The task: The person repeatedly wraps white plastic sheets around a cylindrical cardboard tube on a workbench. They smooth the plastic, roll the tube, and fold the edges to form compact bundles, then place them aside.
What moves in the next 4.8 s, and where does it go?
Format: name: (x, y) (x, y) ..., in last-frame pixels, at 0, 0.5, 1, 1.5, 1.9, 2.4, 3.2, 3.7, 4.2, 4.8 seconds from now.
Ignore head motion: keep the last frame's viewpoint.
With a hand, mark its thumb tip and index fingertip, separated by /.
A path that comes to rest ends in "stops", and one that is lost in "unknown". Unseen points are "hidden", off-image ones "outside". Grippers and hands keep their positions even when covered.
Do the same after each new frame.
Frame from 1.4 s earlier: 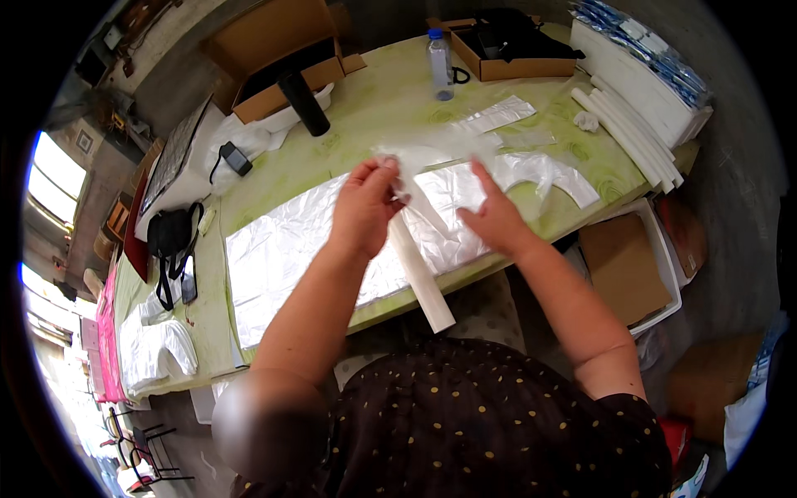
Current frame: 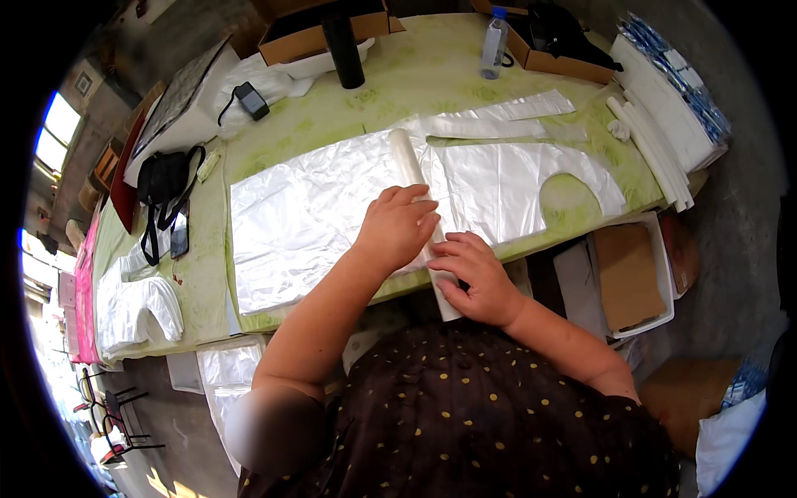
white plastic-wrapped tube: (427, 224) (391, 232) (394, 228) (389, 232) (381, 234) (364, 238) (253, 248) (226, 257) (371, 236) (415, 236)
left hand: (428, 219)/(429, 201) (399, 242)/(396, 203) (402, 244)/(402, 204) (396, 241)/(393, 200) (396, 257)/(367, 202) (376, 234)/(383, 213) (286, 247)/(249, 218) (234, 246)/(224, 238) (366, 216)/(367, 204) (385, 175)/(348, 155)
right hand: (446, 283)/(436, 266) (397, 203)/(389, 174) (597, 124)/(615, 117) (453, 165)/(459, 139) (388, 268)/(368, 243) (378, 324)/(371, 311) (415, 331)/(408, 327) (424, 323)/(416, 316) (409, 317)/(401, 257) (455, 318)/(448, 265)

